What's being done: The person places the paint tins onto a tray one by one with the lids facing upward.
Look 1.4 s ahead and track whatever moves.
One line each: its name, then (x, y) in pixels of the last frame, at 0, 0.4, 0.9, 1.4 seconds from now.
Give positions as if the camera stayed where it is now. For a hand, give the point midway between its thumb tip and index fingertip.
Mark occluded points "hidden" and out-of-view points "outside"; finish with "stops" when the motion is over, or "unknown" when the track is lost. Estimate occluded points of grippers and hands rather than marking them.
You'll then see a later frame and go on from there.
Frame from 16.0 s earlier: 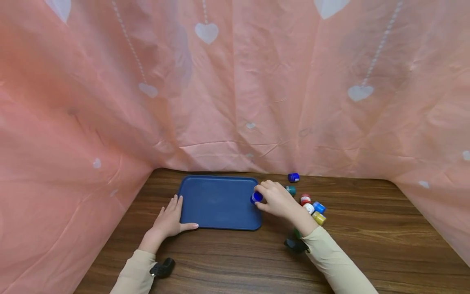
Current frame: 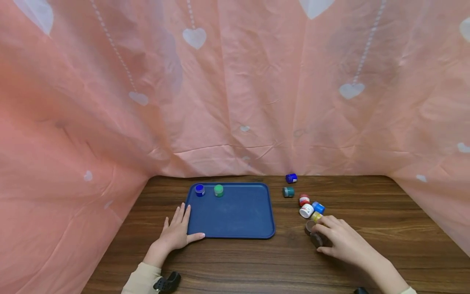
dark brown paint tin: (316, 239) (318, 240) (316, 241) (305, 237)
right hand: (318, 242) (320, 243) (320, 245) (309, 238)

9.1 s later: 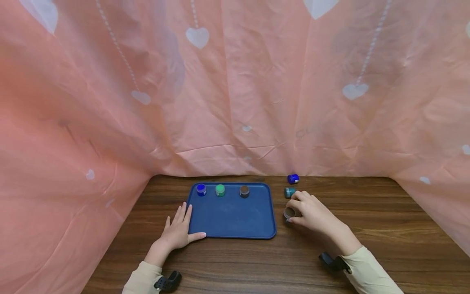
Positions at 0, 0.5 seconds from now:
brown paint tin: (289, 214) (277, 200)
right hand: (292, 216) (280, 203)

